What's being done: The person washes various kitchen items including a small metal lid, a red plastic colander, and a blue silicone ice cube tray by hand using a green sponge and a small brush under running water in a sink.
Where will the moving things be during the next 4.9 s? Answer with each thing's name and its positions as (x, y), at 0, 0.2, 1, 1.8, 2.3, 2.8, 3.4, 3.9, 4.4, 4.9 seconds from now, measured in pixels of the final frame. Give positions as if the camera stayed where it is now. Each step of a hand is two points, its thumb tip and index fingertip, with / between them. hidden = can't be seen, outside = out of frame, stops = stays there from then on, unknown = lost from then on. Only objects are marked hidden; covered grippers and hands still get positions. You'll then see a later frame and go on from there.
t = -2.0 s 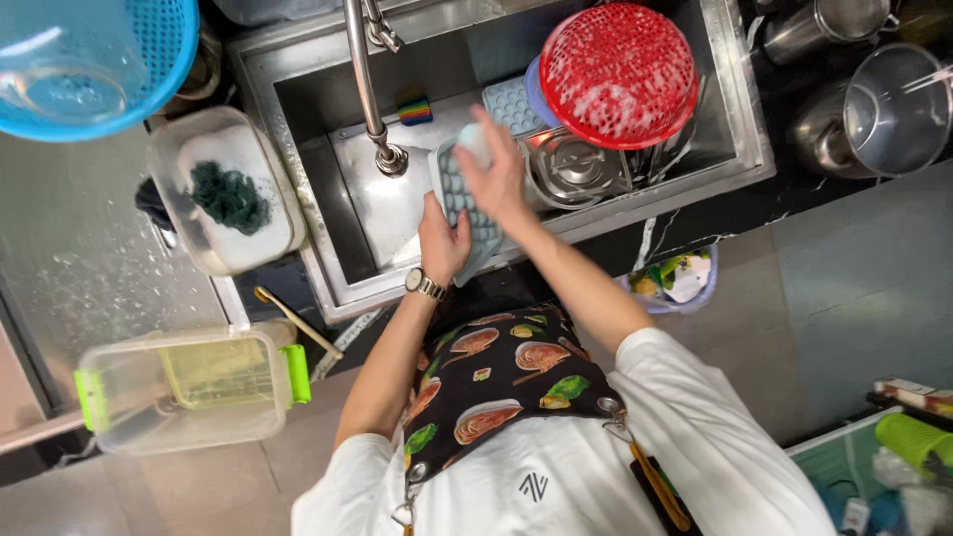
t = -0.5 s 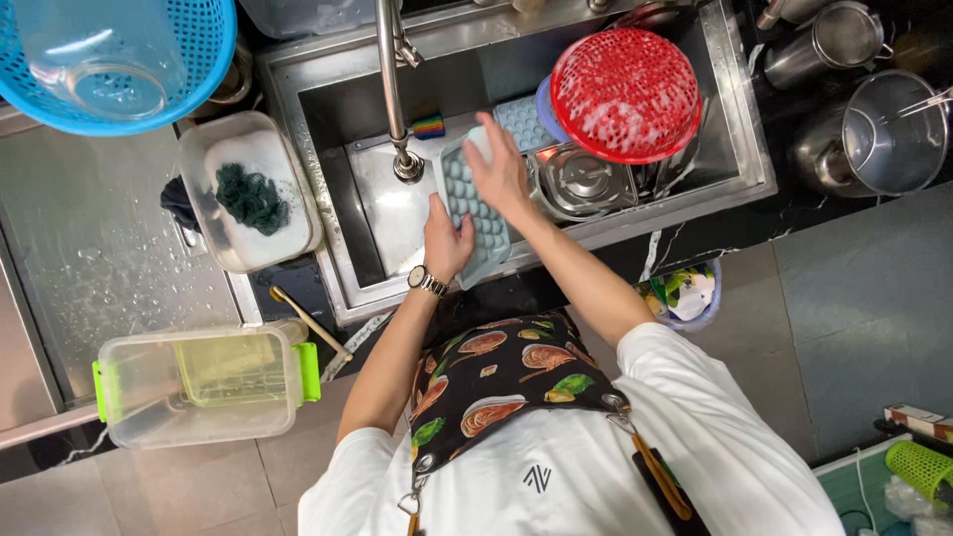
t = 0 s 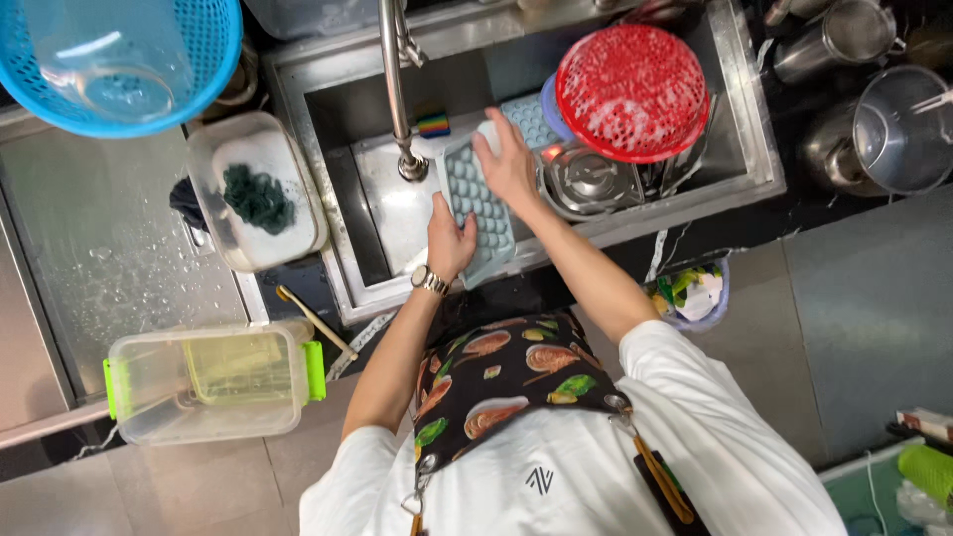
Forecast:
pale green-white sponge: (488, 140) (469, 155) (489, 146) (475, 157) (486, 145) (510, 143) (469, 162) (501, 138) (478, 161) (500, 142)
right hand: (477, 136)/(486, 109) (449, 158)/(462, 125) (471, 147)/(483, 116) (456, 156)/(472, 115) (470, 149)/(487, 110) (496, 141)/(514, 115) (451, 161)/(469, 114) (484, 139)/(501, 105) (463, 164)/(475, 119) (486, 142)/(503, 109)

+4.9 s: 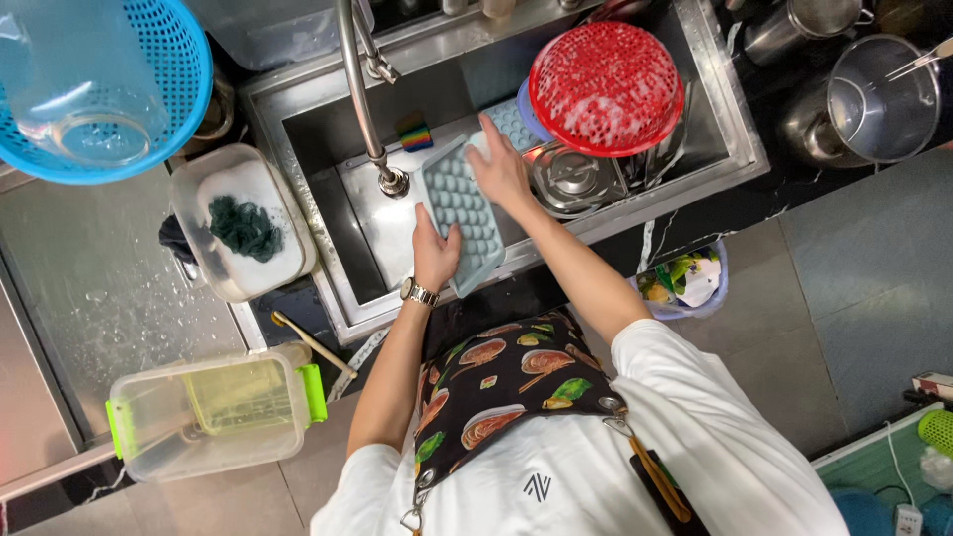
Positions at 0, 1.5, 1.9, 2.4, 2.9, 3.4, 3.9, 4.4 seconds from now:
light blue ice cube tray: (459, 216) (479, 222) (474, 225) (453, 223) (468, 231) (467, 233) (456, 226) (462, 224)
pale green-white sponge: (479, 149) (446, 193) (466, 186) (516, 159) (521, 207) (505, 215) (501, 212) (506, 207)
left hand: (453, 228)/(437, 210) (449, 250)/(446, 204) (452, 263)/(431, 198) (441, 263)/(412, 222) (450, 255)/(437, 232) (452, 249)/(432, 227) (439, 241)/(420, 223) (438, 233)/(424, 221)
right hand: (466, 150)/(479, 116) (424, 209)/(431, 180) (445, 198)/(453, 175) (520, 129)/(520, 123) (512, 195)/(540, 176) (494, 227)/(512, 186) (485, 218)/(501, 181) (494, 210)/(508, 177)

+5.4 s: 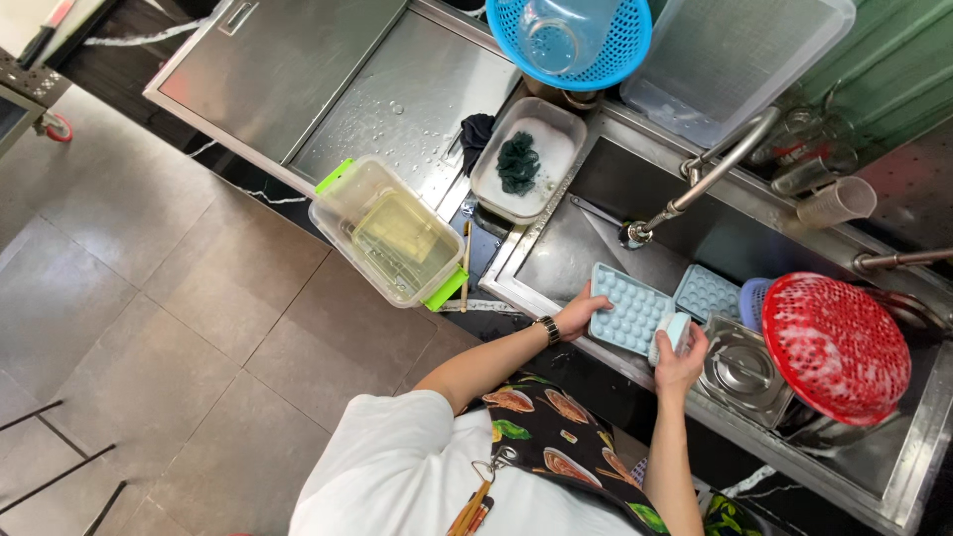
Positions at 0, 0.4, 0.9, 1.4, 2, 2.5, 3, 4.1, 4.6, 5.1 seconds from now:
light blue ice cube tray: (633, 313) (632, 312) (627, 319) (661, 298) (667, 288) (666, 291) (665, 295) (670, 286) (655, 268) (665, 285)
pale green-white sponge: (670, 337) (670, 337) (677, 336) (721, 281) (724, 285) (691, 289) (661, 291) (627, 294) (676, 304) (612, 304)
left hand: (617, 306)/(613, 286) (615, 307)/(611, 287) (598, 319)/(591, 298) (616, 322)/(634, 263) (617, 310)/(646, 253) (614, 311)/(647, 257) (611, 313)/(639, 266) (627, 243)/(650, 252) (619, 229)/(638, 241) (622, 237)/(643, 252)
right hand: (658, 327)/(693, 320) (659, 328)/(693, 320) (660, 336)/(698, 331) (694, 288)/(733, 271) (699, 296)/(726, 269) (665, 301)/(687, 275) (640, 305)/(663, 277) (612, 312)/(617, 285) (654, 318)/(666, 294) (598, 321)/(601, 298)

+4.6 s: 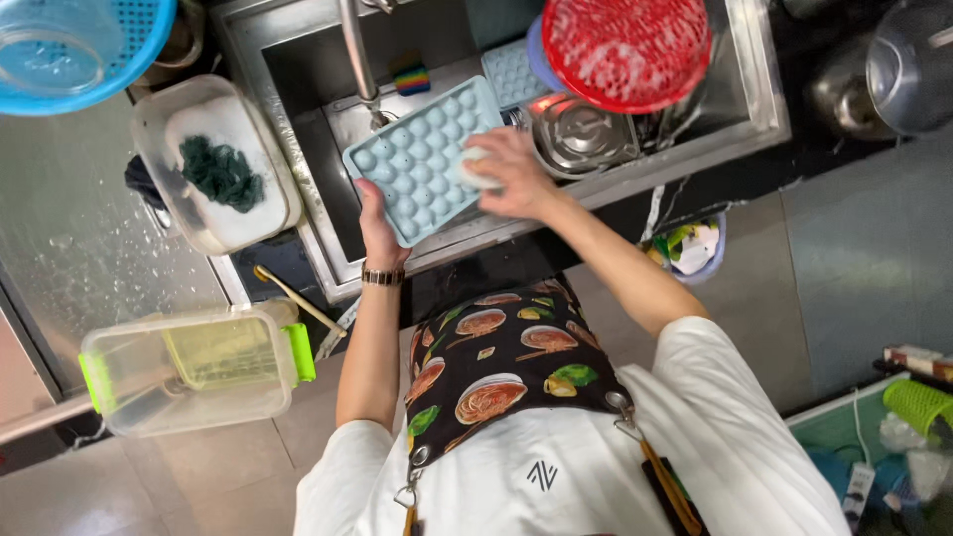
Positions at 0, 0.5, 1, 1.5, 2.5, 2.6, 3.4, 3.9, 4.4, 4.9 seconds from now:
light blue ice cube tray: (429, 161) (454, 160) (421, 170) (451, 167) (459, 187) (442, 189) (480, 198) (476, 182) (487, 186) (486, 187)
pale green-white sponge: (478, 167) (433, 225) (493, 170) (436, 182) (448, 155) (491, 127) (490, 106) (465, 119) (471, 113) (477, 104)
left hand: (360, 171)/(394, 149) (375, 166)/(410, 148) (352, 182)/(382, 157) (401, 190)/(399, 165) (406, 212)/(413, 205) (389, 211)/(404, 187) (429, 225)/(440, 184) (450, 174)/(442, 140) (457, 179)/(444, 145) (454, 177)/(450, 146)
right hand: (476, 194)/(461, 170) (440, 246)/(418, 235) (490, 195)/(475, 171) (423, 205)/(419, 172) (438, 180)/(428, 154) (481, 152)/(484, 111) (486, 139)/(477, 78) (452, 142)/(450, 87) (463, 137)/(448, 81) (469, 129)/(456, 70)

